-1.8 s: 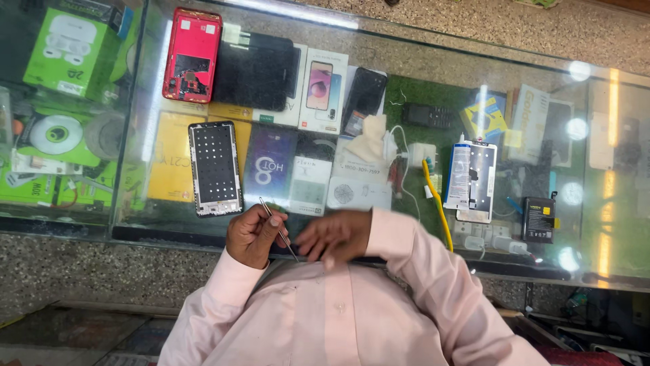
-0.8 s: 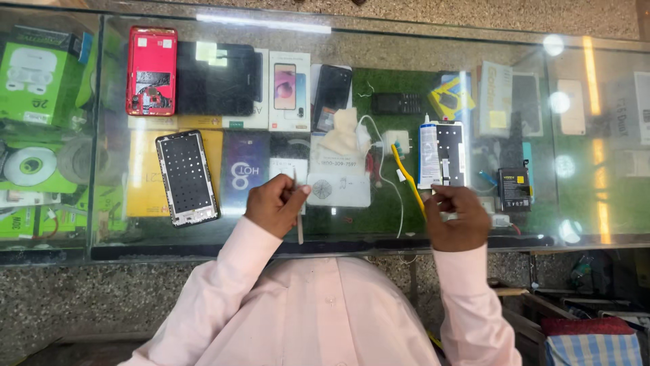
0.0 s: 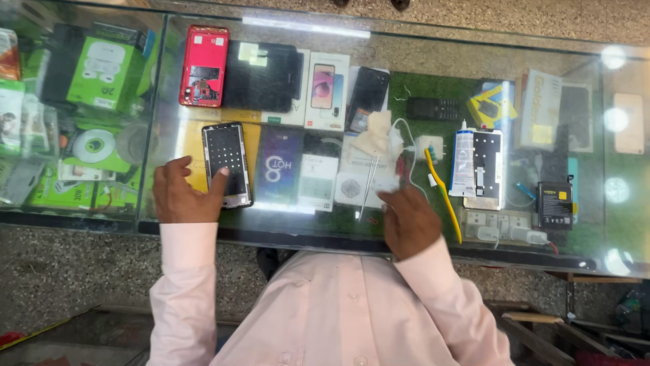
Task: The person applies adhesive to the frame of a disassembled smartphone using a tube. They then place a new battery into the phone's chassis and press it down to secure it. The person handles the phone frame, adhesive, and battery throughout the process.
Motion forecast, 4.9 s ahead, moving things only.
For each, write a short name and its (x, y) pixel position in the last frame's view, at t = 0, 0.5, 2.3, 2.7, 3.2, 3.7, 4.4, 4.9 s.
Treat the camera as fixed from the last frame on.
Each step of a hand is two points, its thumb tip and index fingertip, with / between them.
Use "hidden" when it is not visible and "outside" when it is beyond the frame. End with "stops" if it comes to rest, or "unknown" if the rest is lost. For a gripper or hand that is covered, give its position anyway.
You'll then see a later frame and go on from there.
metal tweezers: (368, 187) (355, 197) (383, 205) stops
black phone frame: (227, 165) (227, 165) (213, 162) (264, 164) (358, 220) (297, 190) (300, 181) (297, 188)
white and blue adhesive tube: (463, 162) (463, 162) (463, 162) (463, 162) (463, 162) (463, 162) (461, 171) (386, 240)
left hand: (227, 176)/(189, 160) (318, 187)/(315, 182) (239, 191)/(193, 160) (273, 196)/(243, 149) (313, 226)/(316, 187) (287, 201)/(278, 174) (290, 202)/(278, 176) (356, 254)/(350, 222)
right hand: (392, 209)/(382, 196) (368, 197)/(357, 192) (427, 71)/(447, 55) (325, 179)/(325, 157) (380, 206)/(368, 188) (418, 178)/(438, 158) (460, 183)/(477, 174) (412, 249)/(401, 225)

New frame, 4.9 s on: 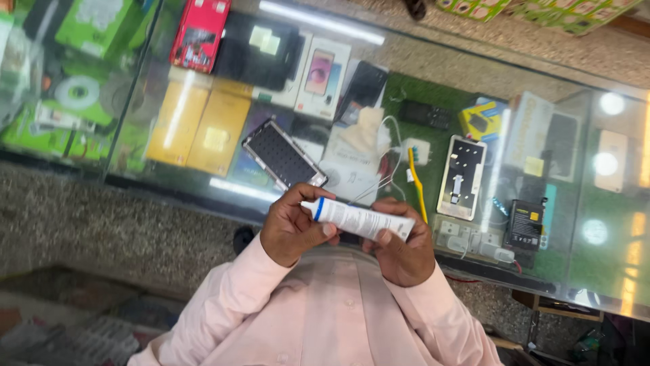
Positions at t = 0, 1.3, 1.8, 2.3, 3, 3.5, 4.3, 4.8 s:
black phone frame: (283, 158) (281, 133) (283, 142) (286, 153) (283, 146) (282, 142) stops
white and blue adhesive tube: (362, 221) (330, 127) (335, 141) (331, 135) (332, 132) (325, 127) stops
left hand: (330, 228)/(330, 199) (273, 154)/(283, 134) (282, 160)/(290, 154) (281, 169)/(293, 162) (282, 168)/(291, 160) (283, 167)/(290, 159) stops
right hand: (385, 232)/(379, 210) (351, 146)/(351, 132) (353, 157)/(353, 144) (340, 149)/(347, 137) (342, 145)/(349, 139) (335, 140)/(343, 135) stops

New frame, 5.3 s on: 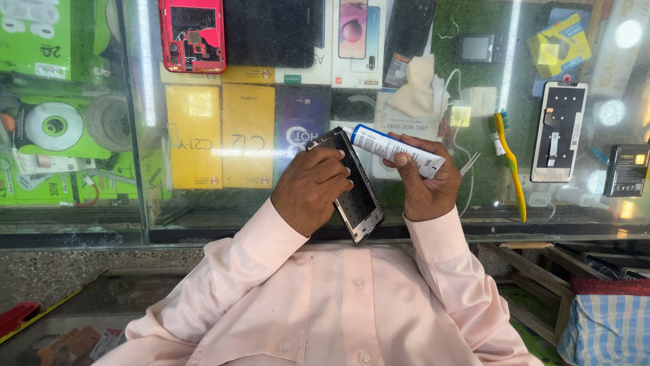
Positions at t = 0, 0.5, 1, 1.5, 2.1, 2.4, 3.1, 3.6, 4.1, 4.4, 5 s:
white and blue adhesive tube: (396, 150) (395, 154) (394, 159) (396, 163) (399, 167) (401, 169) (406, 177) (409, 183) (410, 191) (413, 196) (417, 203)
right hand: (400, 156)/(404, 142) (397, 160)/(402, 146) (396, 165)/(401, 151) (398, 169)/(404, 156) (400, 173)/(406, 161) (403, 176)/(408, 164) (407, 184)/(411, 173) (411, 191)/(415, 179) (413, 196)/(417, 186) (416, 203)/(420, 191) (419, 212)/(424, 199)

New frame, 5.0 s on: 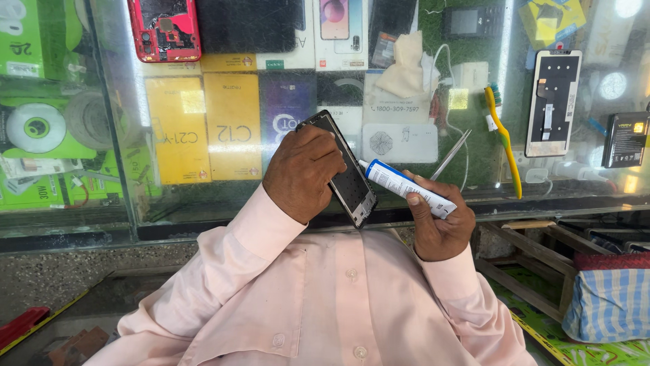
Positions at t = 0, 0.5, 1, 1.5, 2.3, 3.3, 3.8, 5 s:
black phone frame: (336, 169) (336, 169) (337, 170) (338, 169) (338, 170) (338, 169) (337, 168) (372, 191)
white and blue adhesive tube: (409, 189) (414, 199) (419, 207) (424, 215) (429, 225) (434, 230) (433, 233) (419, 255)
left hand: (330, 168)/(339, 170) (329, 169)/(339, 171) (328, 169)/(340, 170) (327, 170)/(340, 170) (328, 169)/(340, 171) (328, 169)/(341, 169) (329, 167)/(340, 168) (314, 212)/(297, 196)
right hand: (412, 198)/(417, 185) (417, 208)/(421, 195) (421, 215)/(425, 204) (426, 224)/(430, 213) (432, 233)/(435, 222) (438, 238)/(443, 225) (438, 241)/(442, 228) (455, 261)/(444, 234)

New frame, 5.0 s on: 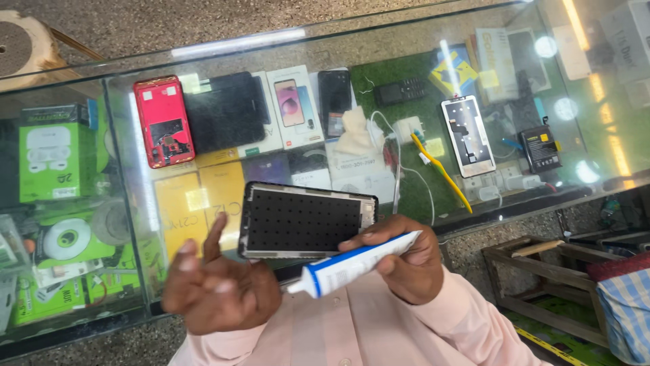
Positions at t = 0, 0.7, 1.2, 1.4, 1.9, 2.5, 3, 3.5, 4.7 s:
black phone frame: (308, 222) (271, 230) (272, 215) (271, 215) (269, 214) (269, 213) (269, 214) (269, 214) (288, 219)
white and blue adhesive tube: (355, 264) (371, 206) (351, 191) (349, 190) (349, 193) (352, 199) (357, 206) (363, 213) (349, 232)
left hand: (266, 246)/(245, 233) (304, 257)/(270, 195) (301, 237)/(261, 191) (298, 236)/(259, 191) (297, 235)/(257, 190) (298, 235)/(260, 188) (300, 234)/(265, 188) (301, 234)/(266, 188) (270, 218)/(251, 182)
right hand: (382, 262)/(372, 243) (387, 210)/(379, 200) (355, 191)/(356, 182) (353, 190)/(355, 180) (352, 192)/(353, 184) (356, 200)/(357, 192) (360, 207)/(361, 199) (366, 215)/(367, 208) (379, 227)/(366, 211)

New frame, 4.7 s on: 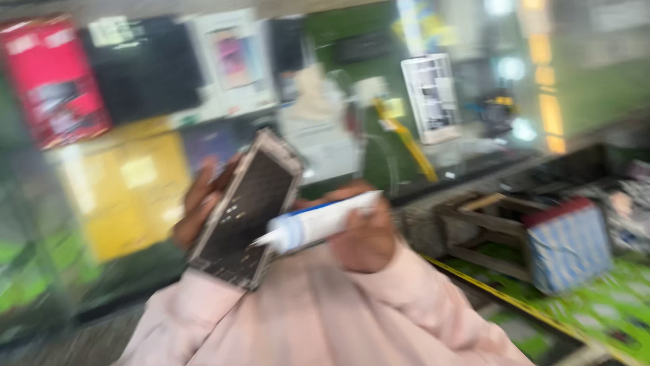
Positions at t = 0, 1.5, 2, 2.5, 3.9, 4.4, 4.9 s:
black phone frame: (247, 208) (264, 194) stops
white and blue adhesive tube: (320, 222) (316, 155) (309, 152) (309, 154) (318, 169) (325, 177) (331, 184)
left hand: (225, 210)/(196, 168) (259, 191)/(257, 201) (266, 190)/(257, 202) (267, 187)/(255, 200) (267, 187)/(256, 196) stops
right hand: (354, 215)/(338, 197) (322, 157)/(324, 142) (313, 154)/(314, 141) (313, 157)/(316, 145) (321, 173)/(323, 161) (329, 182)/(330, 169) (334, 188)/(335, 177)

